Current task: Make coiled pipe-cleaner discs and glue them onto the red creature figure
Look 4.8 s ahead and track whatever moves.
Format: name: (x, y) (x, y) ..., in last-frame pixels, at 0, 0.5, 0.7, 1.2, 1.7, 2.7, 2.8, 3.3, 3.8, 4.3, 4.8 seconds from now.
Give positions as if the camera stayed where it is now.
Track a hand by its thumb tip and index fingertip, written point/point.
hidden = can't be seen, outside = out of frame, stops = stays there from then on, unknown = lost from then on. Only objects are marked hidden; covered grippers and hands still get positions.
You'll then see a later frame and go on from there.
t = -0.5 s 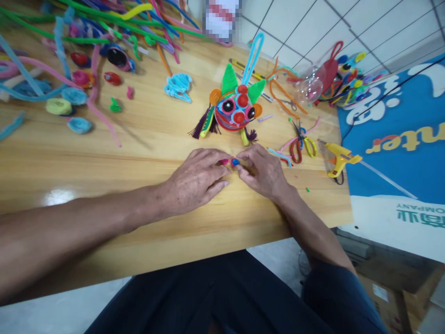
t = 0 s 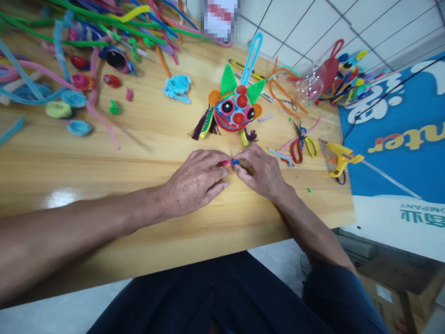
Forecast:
pink coiled disc: (225, 163) (225, 163) (225, 163) (225, 163) (225, 163) (225, 163) (225, 163) (223, 167) (226, 182) stops
left hand: (226, 182)/(227, 179) (226, 180)/(229, 178) (227, 180)/(229, 177) (227, 180)/(229, 178) (227, 181)/(230, 178) (227, 180)/(229, 178) (228, 177)/(231, 177) (222, 155)/(222, 165) (226, 160)/(223, 170) stops
right hand: (238, 165)/(235, 161) (237, 164)/(233, 160) (238, 165)/(234, 158) (239, 164)/(235, 163) (239, 164)/(234, 164) (237, 163)/(233, 157) (239, 161)/(234, 155) (225, 169)/(223, 169) (229, 176)/(234, 180) (229, 185)/(227, 183) (228, 183)/(226, 184)

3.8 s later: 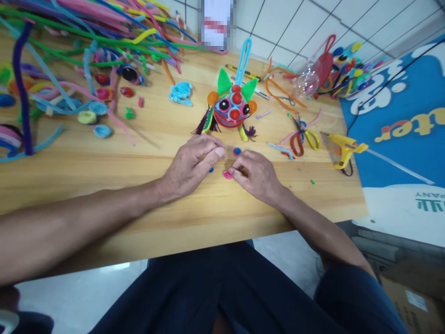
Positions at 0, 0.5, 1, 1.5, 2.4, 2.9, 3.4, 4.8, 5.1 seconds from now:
yellow hot glue gun: (347, 147) (347, 147) (347, 147) (347, 147) (347, 147) (349, 148) (385, 140) (265, 165) (264, 165)
left hand: (224, 150)/(223, 161) (224, 152)/(222, 162) (226, 152)/(222, 163) (225, 152)/(221, 164) (212, 136)/(218, 153) (240, 204)/(237, 208) (230, 221)/(229, 219) (231, 225)/(233, 204) (232, 224)/(234, 203)
right hand: (230, 168)/(235, 173) (231, 177)/(229, 176) (229, 175)/(228, 177) (234, 172)/(231, 170) (233, 172)/(231, 170) (338, 164)/(353, 162) (354, 147)/(348, 147) (261, 166)/(263, 158) (260, 166)/(261, 160)

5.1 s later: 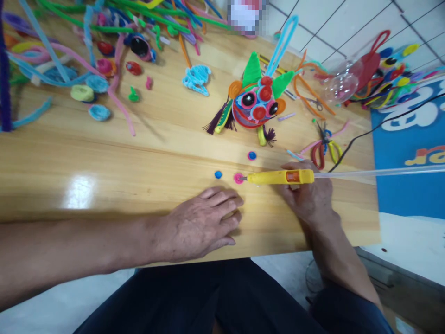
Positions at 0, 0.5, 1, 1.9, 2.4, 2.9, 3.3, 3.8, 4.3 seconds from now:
yellow hot glue gun: (283, 177) (284, 177) (282, 177) (283, 177) (283, 177) (284, 177) (285, 179) (294, 178) (352, 177)
left hand: (236, 239)/(241, 215) (236, 240)/(241, 216) (236, 239)/(241, 217) (236, 244)/(241, 212) (236, 244)/(240, 212) (236, 244)/(240, 212) (239, 242)/(249, 199) stops
right hand: (276, 177)/(279, 170) (278, 176)/(279, 168) (277, 176)/(279, 168) (278, 177)/(279, 170) (277, 177)/(279, 169) (280, 178)/(280, 170) (279, 179)/(278, 172) (284, 178)/(281, 171) (312, 183)/(308, 172)

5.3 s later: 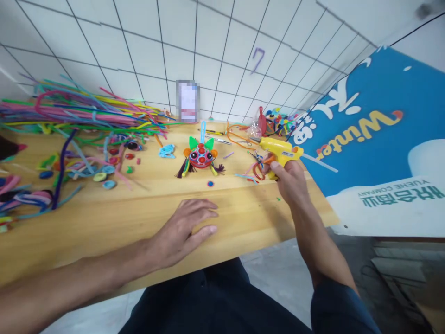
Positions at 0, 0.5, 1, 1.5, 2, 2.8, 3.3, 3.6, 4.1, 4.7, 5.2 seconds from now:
yellow hot glue gun: (281, 151) (249, 156) (238, 157) (242, 160) (244, 162) (246, 164) stops
left hand: (214, 225)/(219, 217) (257, 173)/(249, 158) (255, 173)/(245, 166) (258, 177)/(247, 170) (255, 183)/(247, 175) (254, 186)/(249, 174) (253, 184)/(247, 174) (251, 185)/(247, 174) stops
right hand: (269, 162)/(266, 163) (242, 169)/(239, 157) (262, 181)/(271, 166) (262, 178)/(260, 171) (259, 180)/(263, 175) (259, 180)/(264, 179) (258, 181)/(264, 181) (258, 181)/(264, 182) (259, 184)/(265, 182) stops

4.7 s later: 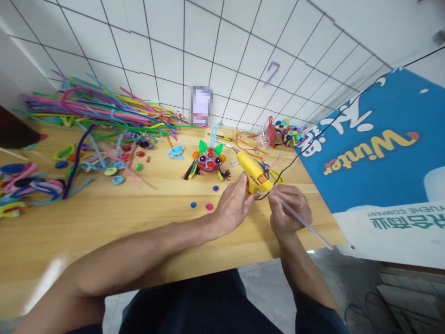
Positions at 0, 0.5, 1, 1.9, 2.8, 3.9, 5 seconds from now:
yellow hot glue gun: (255, 173) (255, 174) (256, 175) hidden (301, 173) stops
blue coiled disc: (193, 205) (193, 205) (193, 205) (193, 205) (193, 205) (193, 205) (211, 200)
left hand: (254, 195)/(254, 181) (255, 196)/(253, 181) (256, 196)/(253, 184) (268, 228)/(277, 201) (196, 229)/(194, 233) (195, 245)/(190, 254) (196, 244)/(190, 253)

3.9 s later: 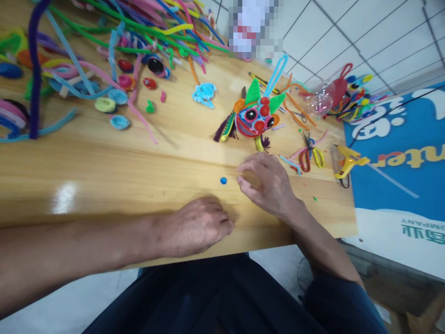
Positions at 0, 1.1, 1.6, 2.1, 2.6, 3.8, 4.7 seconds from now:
pink coiled disc: (242, 183) (242, 183) (242, 183) (241, 185) (242, 182) (256, 184) (253, 182)
blue coiled disc: (223, 180) (251, 178) (244, 182) (243, 183) (245, 182) (258, 184) (254, 183)
left hand: (227, 227)/(219, 235) (228, 227)/(220, 235) (228, 226)/(220, 235) (227, 225)/(220, 235) (231, 227)/(218, 234) (264, 189)/(254, 186) (261, 187)/(249, 184)
right hand: (240, 175)/(237, 174) (254, 180)/(255, 178) (246, 184)/(246, 183) (246, 184)/(243, 183) (245, 186)/(243, 180) (256, 187)/(258, 179) (255, 187)/(261, 174)

